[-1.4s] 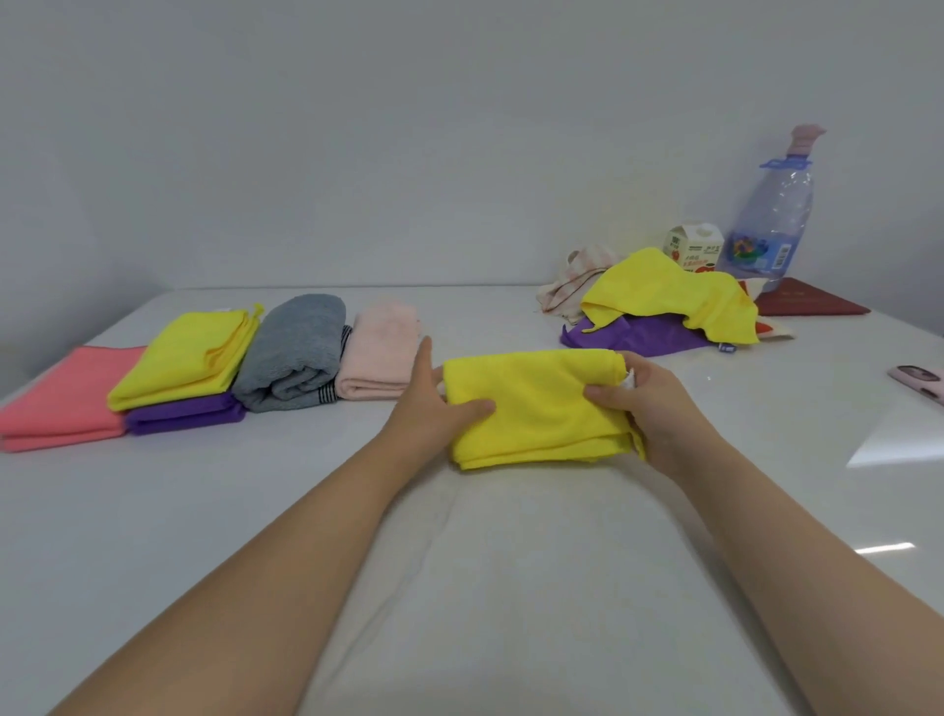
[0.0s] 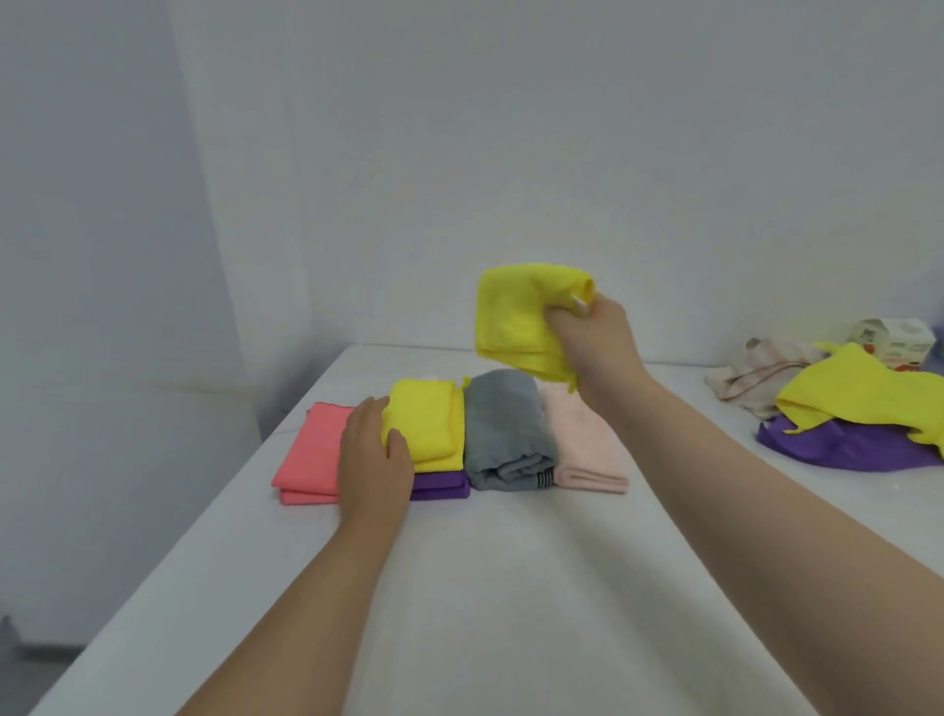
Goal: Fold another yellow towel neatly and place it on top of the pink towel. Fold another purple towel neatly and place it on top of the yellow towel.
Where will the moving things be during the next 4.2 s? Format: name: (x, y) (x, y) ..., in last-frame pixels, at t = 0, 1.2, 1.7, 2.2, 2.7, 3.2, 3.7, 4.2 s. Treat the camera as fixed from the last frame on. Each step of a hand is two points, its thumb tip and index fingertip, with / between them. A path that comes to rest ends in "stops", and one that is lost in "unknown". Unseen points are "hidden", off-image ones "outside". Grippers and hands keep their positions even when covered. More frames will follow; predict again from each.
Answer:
folded yellow towel: (528, 319) (428, 415) stops
purple towel: (848, 444) (848, 444) (848, 444) (848, 444) (848, 444) (833, 444) (708, 489) (743, 461)
loose yellow towel: (867, 393) (867, 393) (867, 393) (867, 393) (867, 393) (867, 393) (790, 449) (803, 447)
left hand: (389, 432)/(385, 400) (410, 430)/(416, 402) (419, 431)/(413, 419) (658, 483)/(644, 456) (744, 502)/(715, 459) (731, 494)/(702, 453) (740, 480)/(722, 452) (691, 455)/(708, 455)
right hand: (552, 313)/(534, 305) (430, 419)/(435, 391) (444, 412)/(447, 389) (695, 462)/(692, 435) (800, 486)/(791, 463) (792, 476)/(798, 471) (790, 460)/(802, 419) (925, 448)/(910, 444)

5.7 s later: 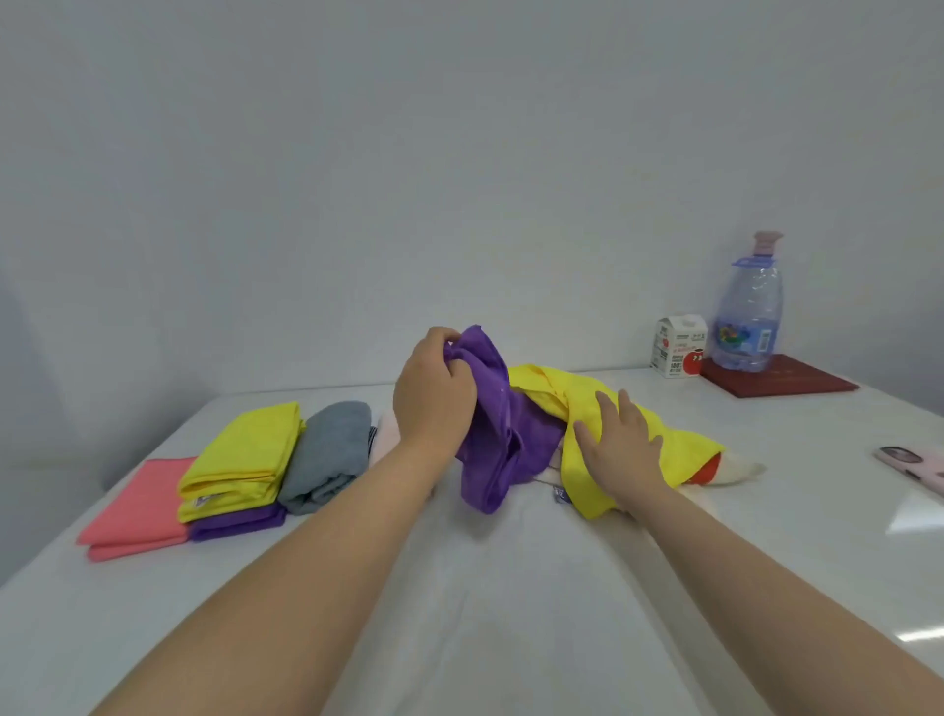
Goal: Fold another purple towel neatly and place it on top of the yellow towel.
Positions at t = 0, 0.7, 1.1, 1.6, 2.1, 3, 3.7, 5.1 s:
purple towel: (499, 424) (512, 452) (504, 484) (502, 480) (506, 472) (521, 475) (550, 479) (542, 550)
loose yellow towel: (619, 431) (662, 423) (704, 433) (739, 427) (761, 426) (785, 434) stops
beige striped cloth: hidden (551, 413) (575, 399) (614, 388) (658, 388) (677, 393) stops
cream cloth with red patches: (715, 469) (741, 481) (743, 497) (772, 489) (782, 495) (805, 501) stops
left hand: (448, 362)/(461, 338) (486, 433)/(482, 432) (526, 487)/(514, 457) (522, 472)/(508, 446) (529, 459)/(515, 442) (533, 481)/(519, 458) (486, 480)/(498, 474) (499, 484)/(507, 463)
right hand: (578, 421)/(602, 393) (614, 454)/(632, 425) (574, 453)/(576, 413) (619, 421)/(627, 397) (618, 408)/(641, 396) (596, 440)/(579, 447) (619, 481)/(609, 482) (546, 507)/(535, 508)

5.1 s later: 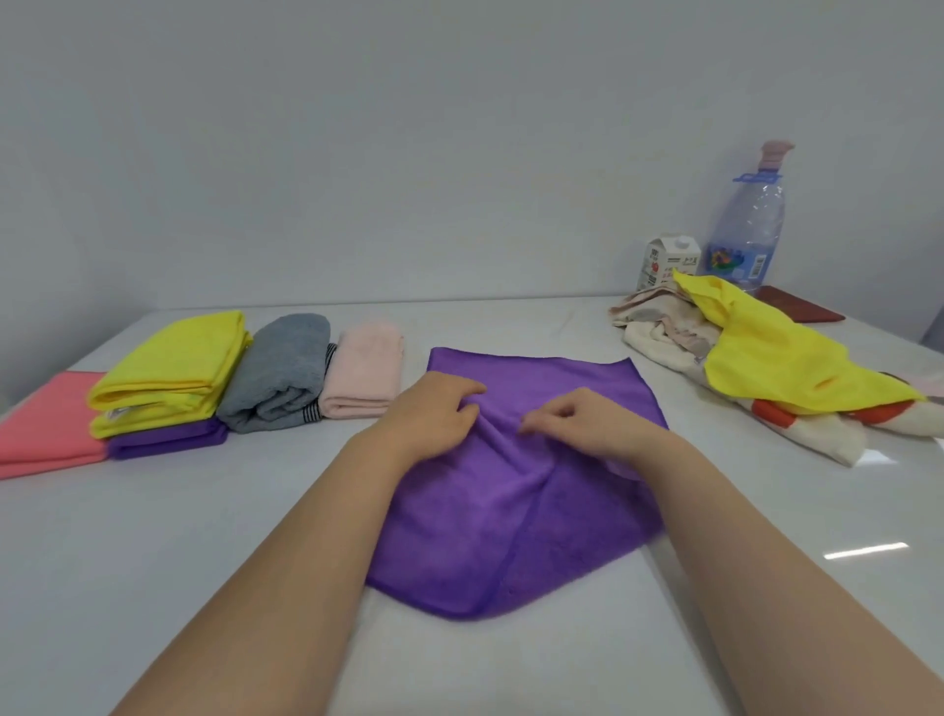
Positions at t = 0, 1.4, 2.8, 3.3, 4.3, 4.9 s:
purple towel: (516, 472) (536, 465) (548, 502) (535, 484) (539, 361) (547, 400)
left hand: (473, 400)/(482, 379) (489, 446)/(492, 400) (472, 351)/(469, 347) (430, 354)/(440, 349) (474, 250)/(473, 249) (446, 382)/(464, 369)
right hand: (524, 423)/(511, 426) (603, 425)/(605, 444) (579, 359)/(573, 346) (587, 356)/(584, 347) (592, 256)/(594, 247) (666, 362)/(637, 375)

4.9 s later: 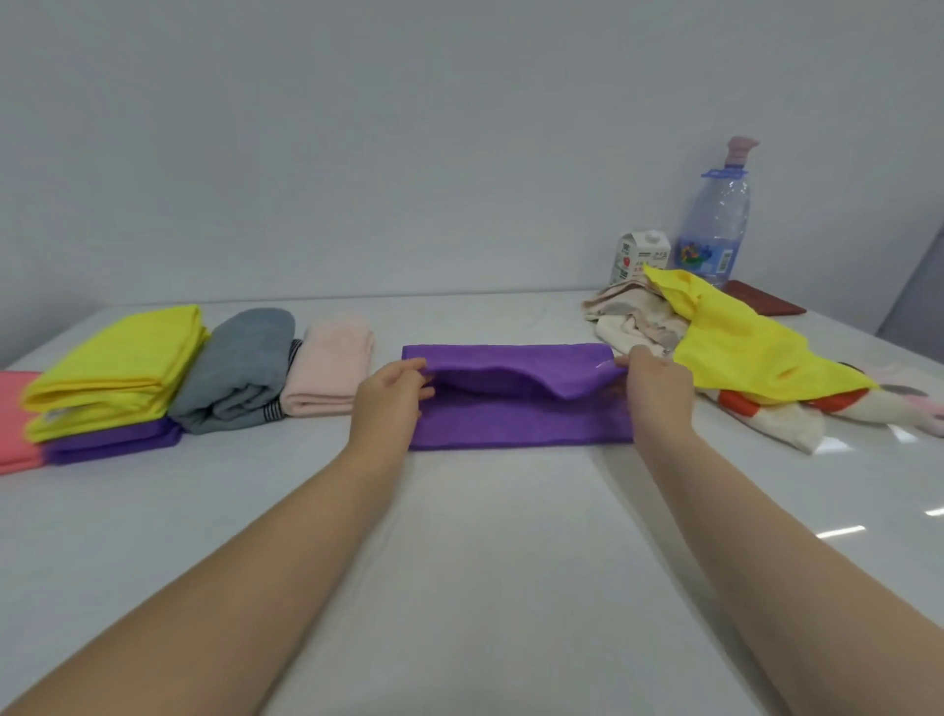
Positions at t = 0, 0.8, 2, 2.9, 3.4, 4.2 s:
left hand: (413, 377)/(432, 363) (394, 408)/(416, 399) (460, 437)/(458, 403) (483, 372)/(466, 349) (463, 370)/(438, 346) (455, 348)/(450, 315)
right hand: (634, 354)/(606, 367) (660, 402)/(638, 398) (547, 434)/(561, 402) (521, 365)/(532, 348) (584, 356)/(591, 351) (546, 304)/(547, 299)

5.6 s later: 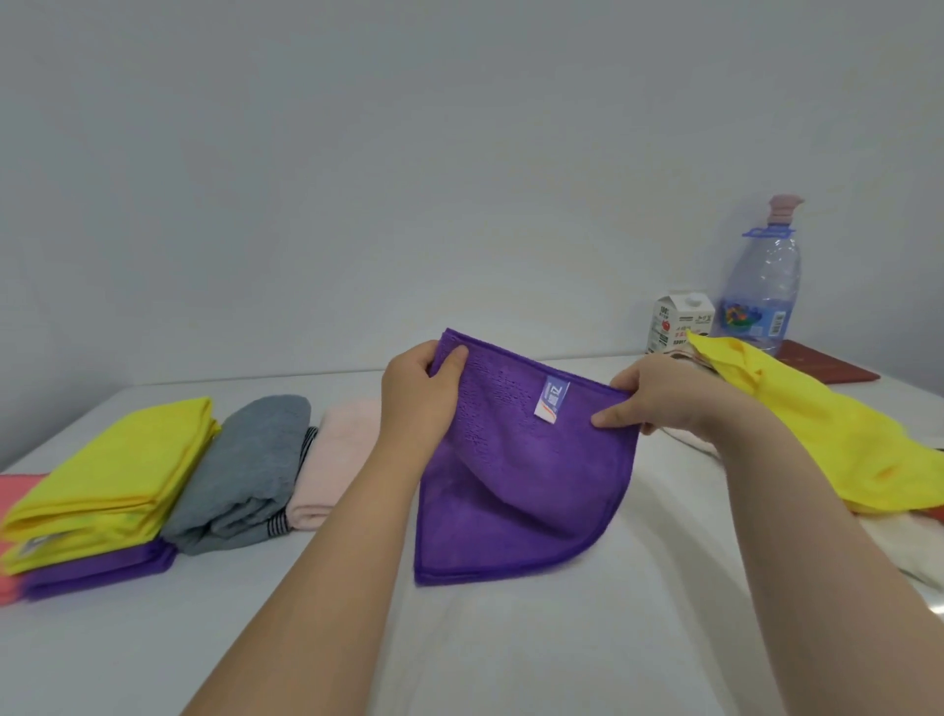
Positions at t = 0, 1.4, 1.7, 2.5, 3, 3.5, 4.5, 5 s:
purple towel: (519, 461) (533, 500) (527, 478) (527, 509) (528, 511) (526, 512) (541, 511) (544, 493)
left hand: (456, 344)/(451, 380) (444, 410)/(465, 393) (450, 392)/(458, 391) (428, 525)/(453, 516) (442, 539)/(463, 539) (466, 479)/(472, 494) (502, 486)/(480, 449) (520, 440)/(497, 395)
right hand: (587, 421)/(594, 418) (602, 417)/(576, 395) (610, 381)/(589, 396) (617, 518)/(599, 516) (627, 529)/(614, 541) (596, 467)/(585, 459) (590, 466)/(603, 457) (569, 434)/(572, 412)

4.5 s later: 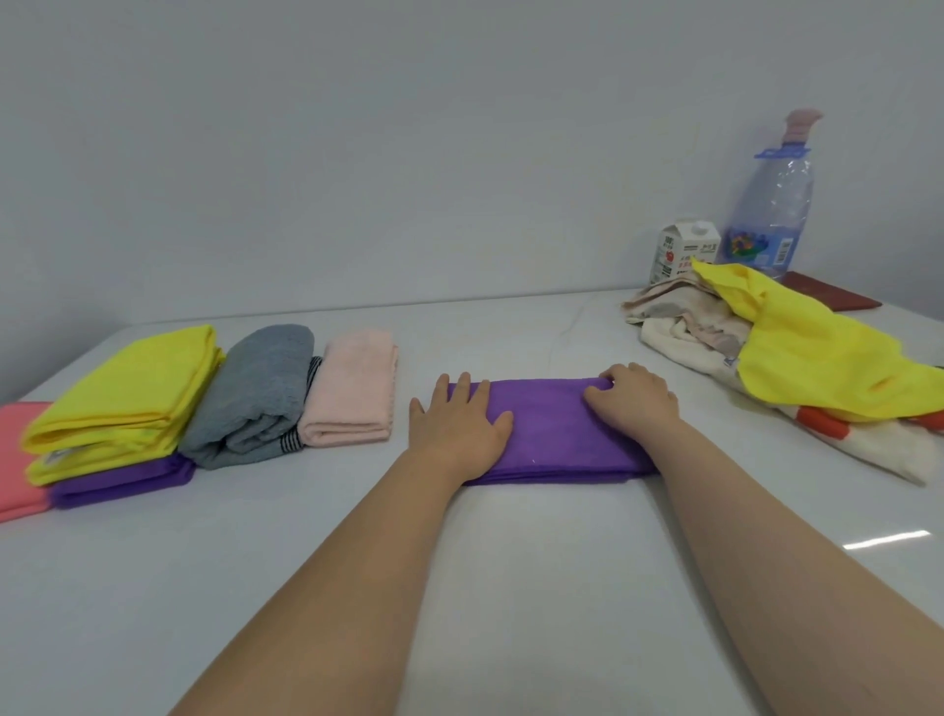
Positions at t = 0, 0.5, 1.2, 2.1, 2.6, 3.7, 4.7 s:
purple towel: (543, 431) (547, 408) (502, 402) (524, 442) (521, 435) (526, 440) (521, 449)
left hand: (505, 407)/(483, 375) (523, 358)/(500, 318) (488, 288)/(495, 292) (444, 391)/(457, 384) (449, 386)/(457, 373) (464, 441)/(468, 424) (497, 439)/(495, 402)
right hand: (591, 388)/(604, 381) (571, 353)/(576, 328) (583, 365)/(580, 361) (545, 384)/(564, 401) (555, 398)/(550, 393) (577, 442)/(561, 430) (551, 419)/(550, 401)

